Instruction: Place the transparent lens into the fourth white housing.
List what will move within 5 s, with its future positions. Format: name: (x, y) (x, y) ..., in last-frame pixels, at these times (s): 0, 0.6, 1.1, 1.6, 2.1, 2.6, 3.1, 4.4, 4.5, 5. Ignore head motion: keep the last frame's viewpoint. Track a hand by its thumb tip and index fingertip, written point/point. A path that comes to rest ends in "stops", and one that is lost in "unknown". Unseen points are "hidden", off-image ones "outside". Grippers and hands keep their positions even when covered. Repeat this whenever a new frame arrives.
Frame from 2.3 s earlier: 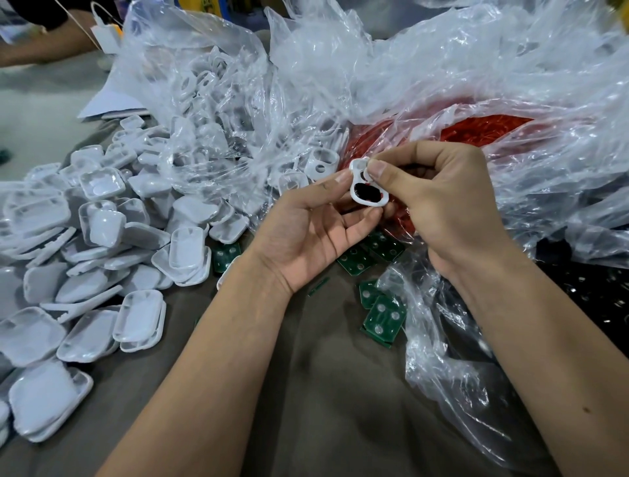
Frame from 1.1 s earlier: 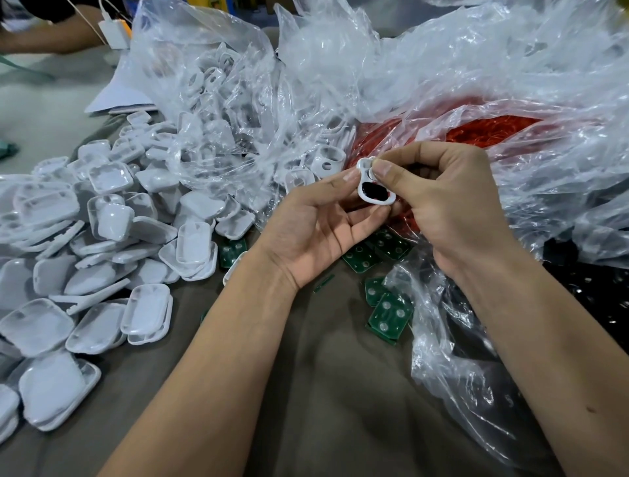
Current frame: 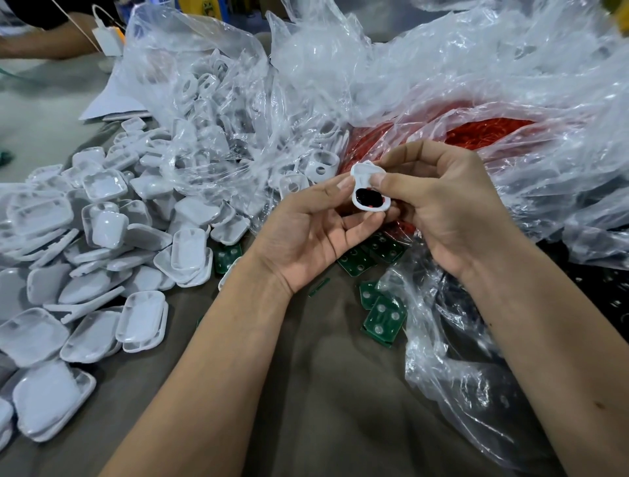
white plastic housing with loop: (369, 187) (359, 177) (356, 178) (353, 177) (343, 166) (332, 160) (325, 158) (358, 174) stops
transparent lens: hidden hidden hidden hidden hidden hidden (368, 104) (364, 167) (365, 167) (367, 162)
left hand: (358, 188)/(384, 178) (346, 180)/(372, 169) (342, 177)/(369, 169) (344, 172)/(361, 170) (330, 165)/(350, 163) (320, 160)/(341, 157) (314, 160)/(336, 148) (344, 179)/(362, 159) (345, 178)/(365, 159) (347, 179)/(370, 163)
right hand: (371, 182)/(381, 170) (405, 130)/(383, 155) (378, 143)/(370, 171) (354, 147)/(360, 165) (370, 78)/(370, 108) (368, 105)/(358, 91) (364, 73)/(370, 81) (382, 151)/(385, 156) (381, 151)/(384, 156) (384, 146)/(384, 156)

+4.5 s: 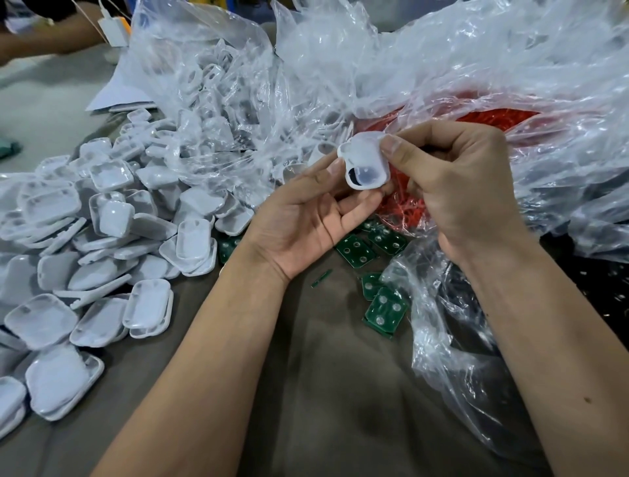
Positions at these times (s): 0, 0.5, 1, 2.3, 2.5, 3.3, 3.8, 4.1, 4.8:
white plastic housing with loop: (363, 165) (366, 168) (362, 164) (355, 164) (354, 165) (351, 160) (352, 160) (352, 160) (349, 156)
transparent lens: (369, 158) (371, 153) (363, 161) (355, 165) (354, 166) (351, 157) stops
left hand: (348, 169)/(369, 151) (350, 171)/(373, 155) (349, 169)/(372, 153) (342, 165)/(370, 152) (340, 164)/(365, 152) (339, 164)/(357, 155) (344, 166)/(363, 137) (346, 164)/(363, 140) (356, 182)/(353, 133)
right hand: (384, 142)/(388, 147) (388, 137)/(387, 147) (378, 142)/(380, 149) (374, 139)/(366, 153) (369, 146)/(368, 159) (361, 154)/(350, 166) (397, 127)/(372, 135) (381, 136)/(361, 152) (441, 98)/(398, 116)

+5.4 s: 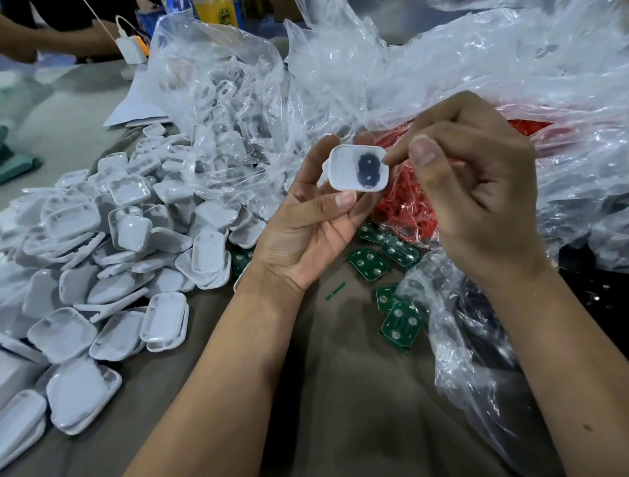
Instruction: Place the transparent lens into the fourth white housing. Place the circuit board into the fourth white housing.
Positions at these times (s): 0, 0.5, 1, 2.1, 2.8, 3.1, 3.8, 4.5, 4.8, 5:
white plastic housing with loop: (357, 168) (359, 171) (345, 159) (348, 200) (347, 216) (323, 265) hidden hidden (321, 264) (321, 264)
transparent lens: (359, 168) (360, 171) (347, 159) (349, 200) (349, 216) (325, 265) hidden hidden (323, 264) (323, 264)
green circuit board with battery: hidden hidden hidden hidden (239, 332) (239, 332) (244, 321) (249, 269) (324, 212) (371, 171)
green circuit board: hidden hidden hidden hidden (232, 352) (232, 352) (229, 340) (281, 344) stops
left hand: (373, 207)/(353, 143) (372, 209)/(354, 146) (364, 197)/(343, 138) (355, 225)/(334, 185) (323, 235)/(314, 196) (252, 252)/(243, 252) (235, 325)/(234, 298) (238, 255)/(227, 242) (301, 203)/(286, 189) (291, 228)/(322, 211)
right hand: (414, 135)/(394, 156) (408, 143)/(387, 161) (431, 126)/(405, 151) (370, 203)/(358, 178) (353, 239)/(346, 195) (326, 287)/(319, 249) (238, 363)/(260, 300) (280, 244)/(269, 259) (329, 209)/(330, 198) (379, 180)/(375, 162)

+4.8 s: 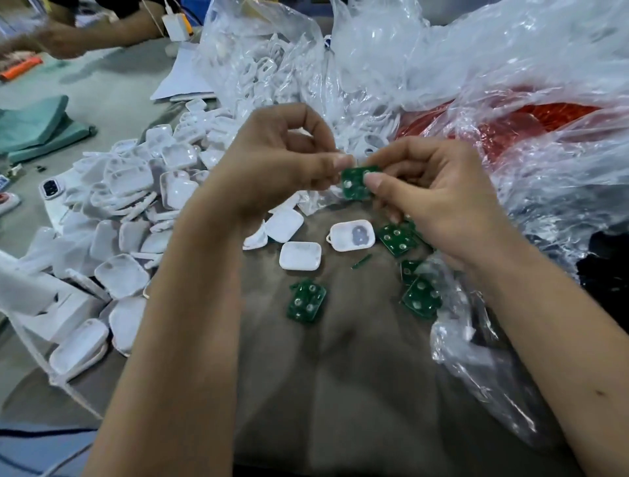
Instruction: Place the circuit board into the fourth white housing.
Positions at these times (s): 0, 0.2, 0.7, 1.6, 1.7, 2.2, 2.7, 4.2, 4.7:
white plastic housing with loop: (351, 235) (351, 235) (353, 237) (391, 169) (395, 167) (401, 173) (402, 171) (410, 151) (405, 153)
transparent lens: (353, 235) (353, 235) (355, 237) (392, 169) (396, 167) hidden hidden hidden hidden
green circuit board with battery: (360, 183) (408, 147) (395, 164) (419, 142) (417, 141) (410, 160) (407, 162) (411, 150) (405, 153)
left hand: (338, 174)/(326, 160) (325, 200)/(356, 185) (355, 262)/(353, 225) (402, 189)/(378, 150) (409, 188)/(377, 145) (428, 187)/(386, 148) (421, 182)/(387, 142) (408, 166)/(386, 137) (399, 164)/(392, 152)
right hand: (365, 181)/(366, 170) (415, 157)/(412, 139) (402, 165)/(400, 164) (429, 134)/(436, 133) (427, 135)/(433, 134) (424, 143)/(422, 139) (420, 142)/(418, 136) (414, 155)/(420, 146) (418, 154)/(416, 140)

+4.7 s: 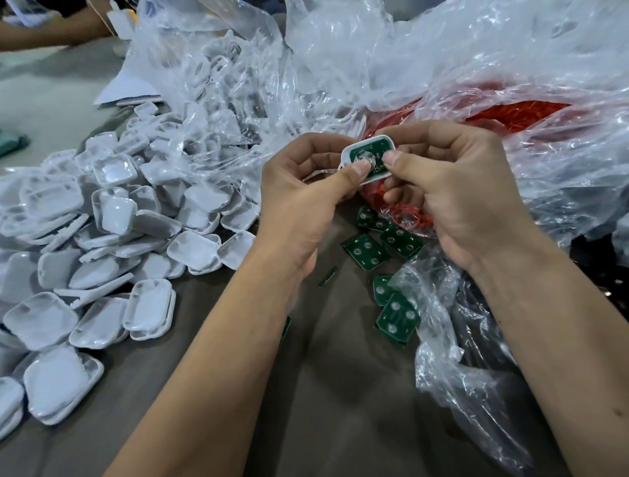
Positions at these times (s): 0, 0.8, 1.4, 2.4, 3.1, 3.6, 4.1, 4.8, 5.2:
white plastic housing with loop: (369, 159) (369, 158) (357, 137) (369, 159) (370, 161) (370, 161) (370, 159) (371, 155) (372, 154)
green circuit board with battery: (370, 158) (372, 159) (357, 137) (368, 160) (369, 162) (370, 162) (368, 161) (371, 157) (372, 157)
left hand: (364, 171)/(355, 158) (361, 160)/(358, 146) (336, 129)/(380, 135) (359, 144)/(393, 162) (361, 145)/(392, 161) (359, 144)/(389, 159) (360, 145)/(392, 156) stops
right hand: (384, 160)/(380, 144) (382, 160)/(381, 151) (404, 108)/(404, 115) (374, 150)/(383, 140) (376, 151)/(383, 143) (374, 152)/(382, 142) (375, 154)/(382, 142) (373, 148)/(383, 129) (372, 151)/(390, 126)

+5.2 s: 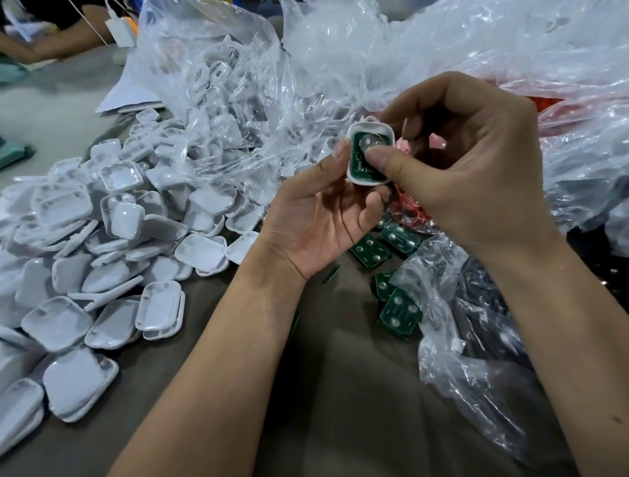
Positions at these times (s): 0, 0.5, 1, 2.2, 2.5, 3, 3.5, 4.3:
white plastic housing with loop: (371, 153) (375, 155) (367, 151) (368, 148) (373, 146) (364, 146) stops
green circuit board with battery: (371, 156) (374, 158) (366, 154) (368, 151) (376, 148) (369, 146) stops
left hand: (362, 148)/(391, 154) (370, 157)/(399, 152) (362, 147)/(387, 155) (364, 146)/(390, 146) (377, 168)/(389, 121) (373, 166)/(374, 125) (371, 159)/(376, 126) (378, 177)/(374, 114)
right hand: (371, 151)/(387, 126) (375, 154)/(396, 97) (365, 146)/(376, 124) (405, 113)/(392, 107) (418, 105)/(396, 107) (394, 120)/(375, 120) (394, 120)/(371, 122) (462, 89)/(411, 94)

